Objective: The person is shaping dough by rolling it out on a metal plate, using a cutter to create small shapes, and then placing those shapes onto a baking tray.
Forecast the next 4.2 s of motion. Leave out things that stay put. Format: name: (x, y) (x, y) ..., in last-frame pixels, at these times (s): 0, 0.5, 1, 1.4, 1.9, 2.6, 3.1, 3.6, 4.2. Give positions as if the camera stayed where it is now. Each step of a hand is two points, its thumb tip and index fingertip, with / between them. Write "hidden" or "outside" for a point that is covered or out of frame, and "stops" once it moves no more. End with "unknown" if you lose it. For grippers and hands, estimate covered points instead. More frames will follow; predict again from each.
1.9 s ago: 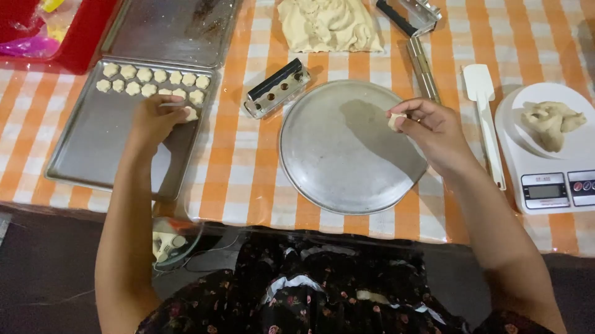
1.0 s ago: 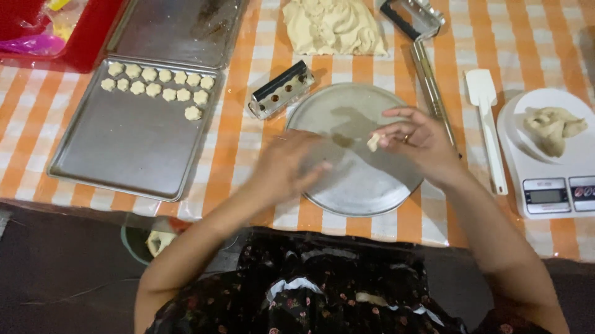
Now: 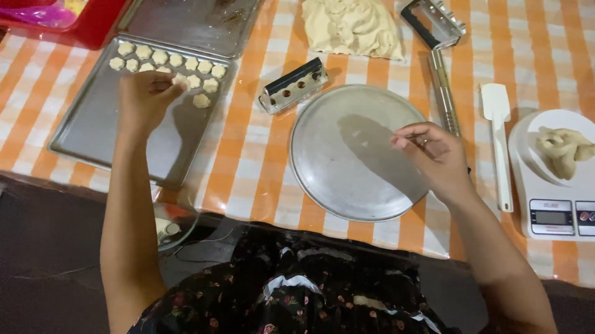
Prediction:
flower-shaped dough piece: (180, 82) (186, 90) (185, 97) stops
small portion of dough: (562, 149) (562, 149) (562, 149) (562, 149) (562, 149) (562, 149) (562, 149) (562, 149) (547, 143)
left hand: (185, 85)/(173, 76) (185, 86)/(179, 84) (182, 93)/(180, 92) (173, 88)/(175, 83) (317, 110)/(325, 92) (373, 139)/(375, 116) (370, 136)/(371, 114) (396, 108)/(406, 80) (384, 90)/(386, 63)
right hand: (398, 142)/(396, 132) (400, 139)/(398, 130) (399, 137)/(396, 130) (398, 141)/(395, 135) (387, 149)/(385, 142) (376, 161)/(373, 134) (385, 151)/(386, 126) (414, 138)/(421, 111) (519, 135)/(560, 124)

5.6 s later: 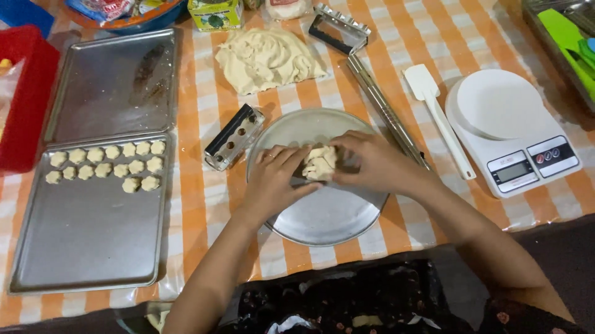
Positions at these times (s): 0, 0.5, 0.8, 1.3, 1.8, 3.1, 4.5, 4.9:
small portion of dough: (320, 162) (310, 173) (321, 175) (306, 185) stops
steel rolling pin: (390, 115) (390, 115) (393, 125) (348, 115) (337, 165) (338, 185) (314, 130) (316, 130)
left hand: (318, 188)/(311, 148) (320, 189)/(314, 145) (318, 183)/(316, 161) (268, 157)/(272, 132) (278, 157)/(272, 152) (305, 222)/(286, 186) (257, 116)/(254, 121) (274, 121)/(268, 124)
right hand: (333, 179)/(330, 148) (319, 175)/(313, 169) (385, 134)/(404, 120) (376, 142)/(385, 120) (335, 175)/(336, 160) (360, 192)/(351, 177) (324, 96)/(330, 103) (329, 92)/(334, 93)

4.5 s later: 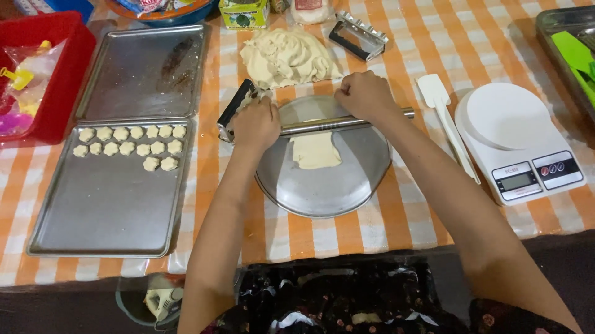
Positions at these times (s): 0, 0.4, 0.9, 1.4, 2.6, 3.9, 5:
steel rolling pin: (325, 124) (327, 124) (339, 148) (325, 144) (367, 182) (335, 160) (335, 198)
left hand: (274, 106)/(270, 111) (289, 111)/(283, 114) (336, 178)/(311, 148) (325, 179)/(288, 156) (332, 198)/(308, 172) (288, 144)/(284, 149) (319, 221)/(294, 185)
right hand: (338, 93)/(344, 100) (343, 89)/(347, 91) (353, 115)/(356, 105) (332, 118)/(335, 103) (403, 171)/(426, 178) (360, 128)/(359, 120) (381, 222)/(374, 174)

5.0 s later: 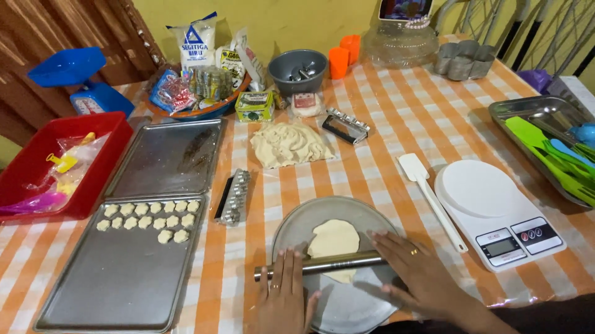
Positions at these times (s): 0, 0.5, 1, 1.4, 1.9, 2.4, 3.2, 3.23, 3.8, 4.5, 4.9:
steel rolling pin: (335, 263) (342, 245) (347, 235) (343, 246) (343, 250) (341, 255) (325, 228) (326, 229) (349, 260) (354, 281) (361, 282)
left hand: (322, 289)/(298, 253) (320, 232)/(302, 211) (324, 216)/(306, 194) (331, 240)/(308, 210) (332, 258)/(303, 220) (307, 264)/(282, 237) (273, 223)/(267, 205) (276, 225)/(269, 206) (348, 301)/(315, 266) (347, 321)/(354, 297) (356, 328)/(366, 312)
right hand: (380, 288)/(369, 241) (370, 243)/(369, 211) (363, 220)/(370, 196) (370, 248)/(368, 220) (373, 252)/(370, 221) (372, 254)/(368, 228) (341, 173)/(341, 175) (341, 176)/(343, 178) (367, 219)/(352, 207) (393, 236)/(374, 208) (402, 239)/(381, 211)

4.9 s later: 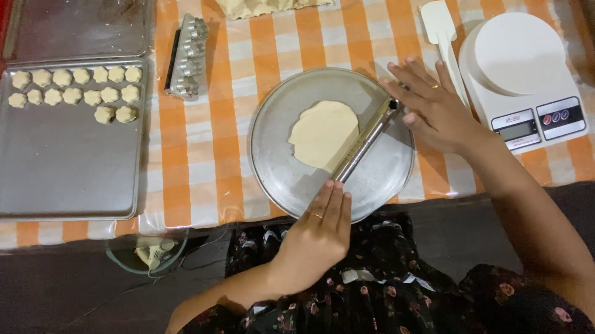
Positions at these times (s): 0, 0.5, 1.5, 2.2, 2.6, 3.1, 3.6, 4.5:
steel rolling pin: (348, 168) (335, 151) (354, 166) (322, 135) (316, 152) (318, 152) (316, 153) (327, 125)
left hand: (337, 212)/(349, 198) (306, 184)/(322, 157) (318, 180)/(295, 173) (273, 97)/(274, 89) (266, 130)/(269, 100) (273, 125)/(268, 96) (270, 136)/(258, 96) (278, 89)/(267, 72)
right hand: (406, 118)/(384, 81) (346, 79)/(341, 63) (392, 172)/(410, 137) (357, 153)/(356, 134) (344, 202)/(342, 165) (353, 190)/(351, 163) (346, 200)/(355, 150) (362, 119)/(363, 117)

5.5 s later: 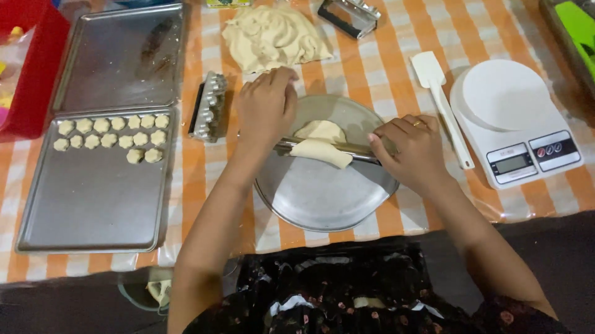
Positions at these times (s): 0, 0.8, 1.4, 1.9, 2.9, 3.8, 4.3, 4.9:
steel rolling pin: (335, 150) (332, 197) (327, 158) (327, 136) (332, 118) (343, 97) (350, 92) (349, 90)
metal multi-shape cutter with black handle: (208, 107) (208, 107) (208, 107) (208, 107) (208, 107) (208, 107) (213, 98) (314, 130)
left hand: (288, 88)/(293, 82) (296, 222)/(280, 178) (289, 167)/(283, 147) (294, 111)/(285, 102) (288, 87)/(281, 95) (270, 117)/(285, 107) (223, 120)/(201, 99) (320, 135)/(330, 133)
right hand: (368, 135)/(375, 137) (354, 240)/(358, 193) (368, 156)/(370, 141) (373, 120)/(370, 103) (386, 63)/(383, 65) (397, 61)/(396, 69) (365, 100)/(371, 94) (348, 92)/(327, 121)

